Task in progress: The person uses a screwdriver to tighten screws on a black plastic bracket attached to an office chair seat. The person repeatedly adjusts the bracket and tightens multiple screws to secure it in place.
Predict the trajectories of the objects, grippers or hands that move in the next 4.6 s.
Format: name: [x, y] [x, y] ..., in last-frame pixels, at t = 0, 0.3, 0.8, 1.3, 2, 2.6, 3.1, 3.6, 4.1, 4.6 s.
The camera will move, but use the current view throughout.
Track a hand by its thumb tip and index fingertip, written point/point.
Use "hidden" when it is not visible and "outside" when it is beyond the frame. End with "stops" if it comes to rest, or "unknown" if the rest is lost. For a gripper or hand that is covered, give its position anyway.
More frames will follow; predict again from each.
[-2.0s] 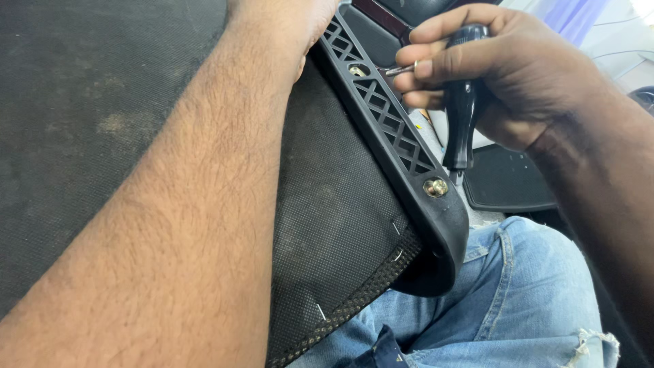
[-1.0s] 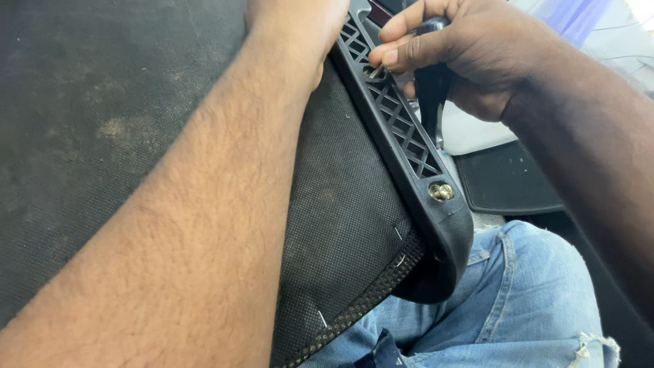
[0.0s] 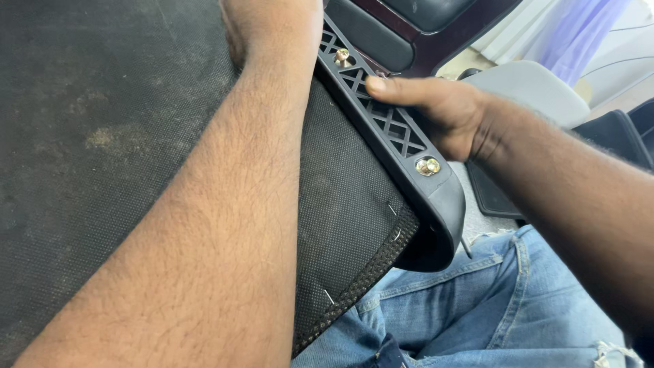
black-handled screwdriver: hidden hidden hidden hidden [433, 140] [435, 143] [437, 148] [428, 152] [441, 179] [453, 174]
black plastic lattice bracket: [396, 128] [393, 136] [429, 174] [417, 186] [412, 189] [417, 184] [413, 185] [409, 184] [415, 183] [417, 181]
black fabric chair seat: [128, 158] [139, 157] [172, 134] [185, 146] [183, 139] stops
brass screw: [343, 56] [343, 56] [343, 56] [343, 56] [389, 116] [391, 107] [389, 108] [378, 107] [384, 108] [389, 109]
left hand: outside outside outside [356, 71]/[371, 70] [383, 117]/[383, 120] [378, 87]/[360, 63] [362, 100]/[359, 59] [359, 101]/[362, 74] [366, 93]/[347, 46] [364, 89]/[336, 36]
right hand: [378, 87]/[362, 116] [384, 111]/[358, 127] [422, 149]/[395, 155] [408, 168]/[395, 169] [393, 127]/[398, 117] [396, 125]/[399, 117] [394, 129]/[393, 120] [386, 123]/[387, 114] [386, 124]/[388, 123] [378, 111]/[405, 122]

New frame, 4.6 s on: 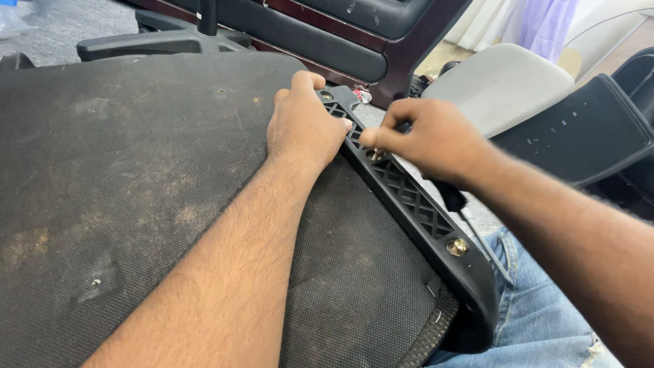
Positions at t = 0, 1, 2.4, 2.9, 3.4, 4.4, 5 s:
black-handled screwdriver: [448, 192] [450, 199] [477, 228] [476, 229] [477, 229] [452, 190] [450, 193]
black plastic lattice bracket: [415, 202] [414, 200] [427, 212] [425, 213] [425, 212] [432, 205] [429, 208]
left hand: [349, 126]/[313, 83] [302, 87]/[297, 73] [333, 78]/[344, 71] [330, 79]/[344, 74] [337, 88]/[348, 77] [343, 69]/[339, 73] [334, 69]/[328, 70]
right hand: [366, 146]/[393, 149] [382, 134]/[380, 168] [393, 164]/[388, 181] [390, 164]/[384, 181] [393, 163]/[387, 181] [424, 121]/[396, 151] [418, 131]/[389, 161]

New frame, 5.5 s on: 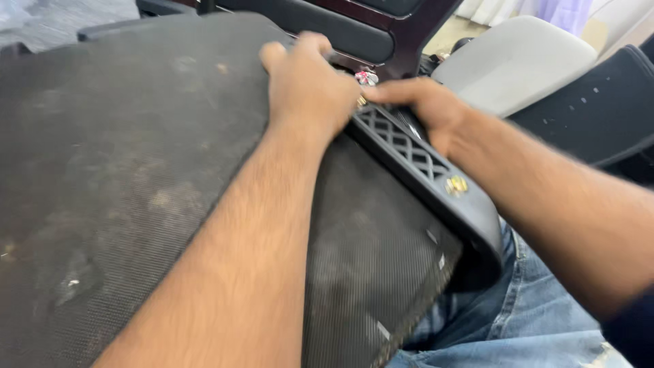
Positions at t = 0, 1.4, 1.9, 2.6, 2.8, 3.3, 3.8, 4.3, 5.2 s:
black-handled screwdriver: [417, 129] [481, 237] [479, 253] [520, 109] [518, 80] [453, 39] [440, 43] [433, 41] [426, 47]
black plastic lattice bracket: [409, 148] [360, 124] [362, 132] [341, 122] [341, 115] [325, 120] stops
black fabric chair seat: [179, 199] [159, 197] [168, 204] [171, 189] [170, 184] stops
brass screw: [457, 185] [457, 185] [457, 185] hidden hidden hidden [397, 148] [393, 150] [391, 159]
left hand: [345, 90]/[322, 55] [392, 180]/[314, 109] [384, 157]/[343, 109] [426, 153]/[414, 155] [438, 140]/[431, 132] [422, 135]/[413, 139] [414, 131]/[411, 126] [405, 125]/[407, 120] [403, 131]/[404, 132]
right hand: [377, 100]/[365, 108] [407, 182]/[402, 169] [415, 181]/[405, 171] outside outside outside [431, 27]/outside [428, 17]/outside [427, 57]/[455, 4]

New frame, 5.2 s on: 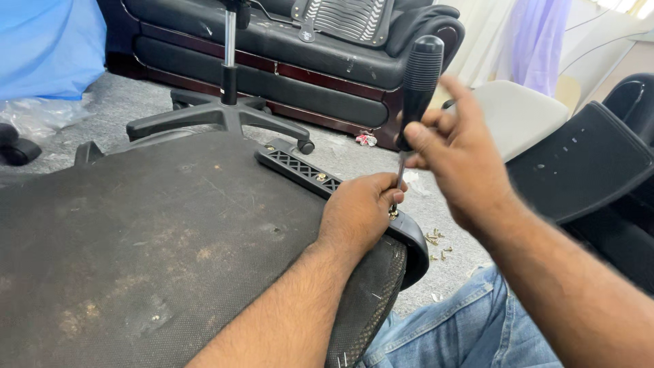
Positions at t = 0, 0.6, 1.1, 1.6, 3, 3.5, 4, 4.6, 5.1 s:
black-handled screwdriver: [411, 123] [420, 131] [424, 118] [423, 121] [441, 119] [430, 121] [442, 123] [437, 123] [434, 123]
left hand: [400, 190]/[402, 189] [405, 197]/[402, 193] [408, 195]/[404, 187] [403, 196]/[401, 189] [406, 193]/[402, 187] [412, 202]/[399, 198] [416, 204]/[399, 192] [405, 199]/[403, 193] [412, 196]/[402, 194]
right hand: [411, 131]/[430, 88] [401, 184]/[391, 178] [404, 176]/[399, 172] [403, 176]/[405, 177] [421, 167]/[406, 167] [411, 172]/[405, 171] stops

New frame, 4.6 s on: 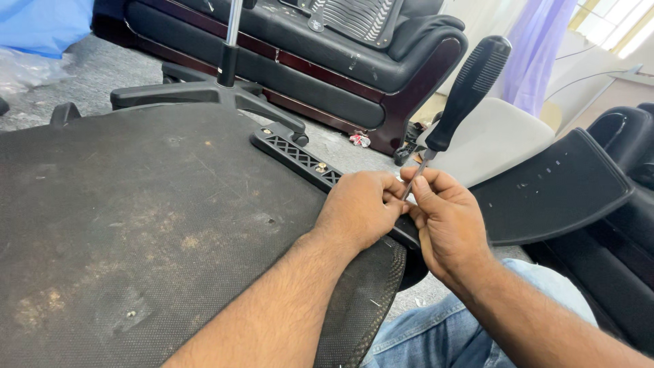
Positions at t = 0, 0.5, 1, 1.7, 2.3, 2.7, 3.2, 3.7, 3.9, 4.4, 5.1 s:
black-handled screwdriver: [445, 131] [441, 130] [445, 130] [444, 130] [439, 132] [427, 127] [434, 129] [446, 128] [440, 130] [429, 127] [434, 128]
left hand: [404, 204]/[402, 197] [412, 201]/[401, 199] [409, 198]/[405, 187] [407, 196]/[410, 193] [409, 197]/[408, 194] [404, 195]/[405, 193] [405, 190]/[403, 191] [408, 194]/[403, 188] [411, 203]/[403, 195] [410, 200]/[403, 200] [410, 197]/[404, 197]

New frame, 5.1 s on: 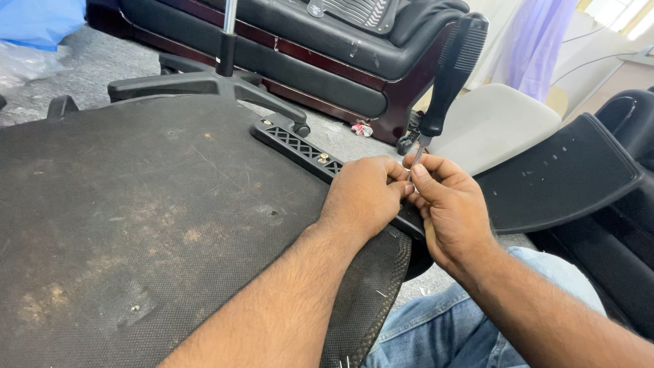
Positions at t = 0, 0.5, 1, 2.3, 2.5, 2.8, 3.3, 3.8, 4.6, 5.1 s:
black-handled screwdriver: [435, 114] [444, 117] [439, 116] [435, 116] [435, 117] [435, 117] [438, 117] [442, 119] [453, 125] [439, 123]

